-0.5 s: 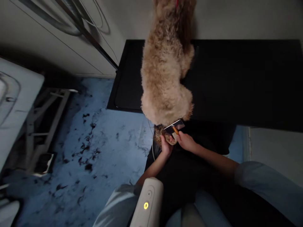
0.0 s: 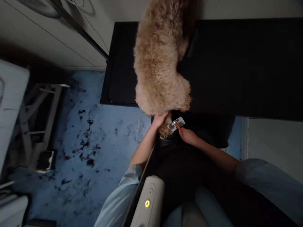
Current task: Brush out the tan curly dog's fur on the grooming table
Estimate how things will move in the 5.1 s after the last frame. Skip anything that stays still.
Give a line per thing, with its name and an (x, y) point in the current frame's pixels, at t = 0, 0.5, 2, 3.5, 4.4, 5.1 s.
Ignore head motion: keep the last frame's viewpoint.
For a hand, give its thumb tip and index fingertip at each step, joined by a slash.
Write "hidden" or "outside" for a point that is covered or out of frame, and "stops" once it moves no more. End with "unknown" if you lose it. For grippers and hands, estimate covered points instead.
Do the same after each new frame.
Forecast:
slicker brush with orange handle: (178, 126) (189, 119) (213, 122) (278, 135) (229, 133) (245, 123)
tan curly dog: (160, 60) (165, 58) (171, 58) stops
left hand: (166, 112)/(164, 111) (184, 113)/(187, 112) (201, 113)/(207, 115) (206, 109)/(213, 107) (187, 109)/(190, 109) (198, 111)/(208, 112)
right hand: (179, 130)/(180, 133) (202, 126)/(203, 127) (223, 129)/(221, 132) (264, 135)/(262, 139) (237, 136)/(237, 141) (245, 128)/(242, 130)

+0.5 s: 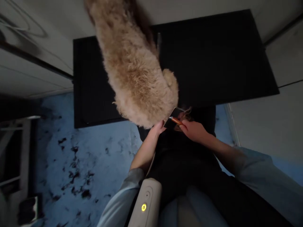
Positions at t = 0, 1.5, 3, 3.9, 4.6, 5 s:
slicker brush with orange handle: (175, 120) (197, 117) (254, 115) (215, 123) (224, 111) (229, 113)
left hand: (168, 115)/(171, 113) (184, 110)/(190, 111) (187, 106)/(193, 102) (170, 110)/(174, 109) (181, 109)/(190, 109) (185, 109)/(191, 106)
right hand: (187, 123)/(189, 124) (207, 122)/(206, 125) (242, 118)/(243, 121) (221, 125)/(223, 129) (225, 116)/(224, 118) (228, 118)/(228, 124)

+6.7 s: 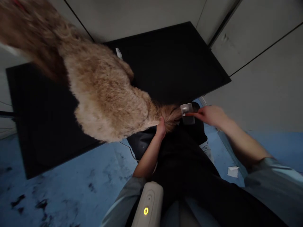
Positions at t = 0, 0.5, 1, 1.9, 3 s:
slicker brush with orange handle: (189, 114) (178, 119) (175, 120) (188, 118) hidden
right hand: (189, 115)/(195, 119) (188, 116)/(193, 120) (186, 117)/(192, 121) (191, 116)/(196, 118) (208, 135)/(208, 134)

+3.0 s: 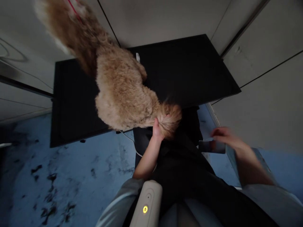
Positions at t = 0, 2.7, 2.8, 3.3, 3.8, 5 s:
slicker brush with orange handle: hidden (170, 98) (166, 101) (162, 107) (176, 93) (190, 99)
tan curly dog: (117, 79) hidden (93, 58) (108, 46) (121, 53) (119, 62)
right hand: (206, 140)/(207, 140) (167, 102)/(170, 103) (165, 102)/(169, 103) (167, 101)/(170, 102) (174, 93)/(177, 95) (186, 102)/(188, 104)

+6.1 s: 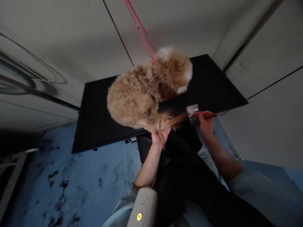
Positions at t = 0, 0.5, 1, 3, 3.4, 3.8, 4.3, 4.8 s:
slicker brush with orange handle: (197, 115) (192, 116) (174, 123) (153, 117) (148, 130) (156, 129) (171, 123) (175, 122)
tan curly dog: (144, 90) (149, 89) (141, 72) hidden (133, 90) stops
right hand: (196, 116)/(199, 117) (192, 117)/(194, 118) (181, 118)/(184, 117) (149, 118)/(153, 119) (149, 124)/(153, 124) (156, 125)/(160, 124) (170, 119)/(174, 119) (174, 118)/(177, 118)

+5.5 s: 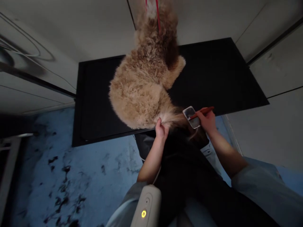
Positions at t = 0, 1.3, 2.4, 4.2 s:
slicker brush with orange handle: (195, 116) (218, 106) (183, 120) (176, 140)
left hand: (160, 117)/(165, 114) (166, 116)/(169, 115) (168, 123)/(173, 121) (158, 101)/(163, 103)
right hand: (197, 111)/(200, 111) (210, 107)/(212, 107) (193, 111)/(194, 110) (175, 148)/(177, 147)

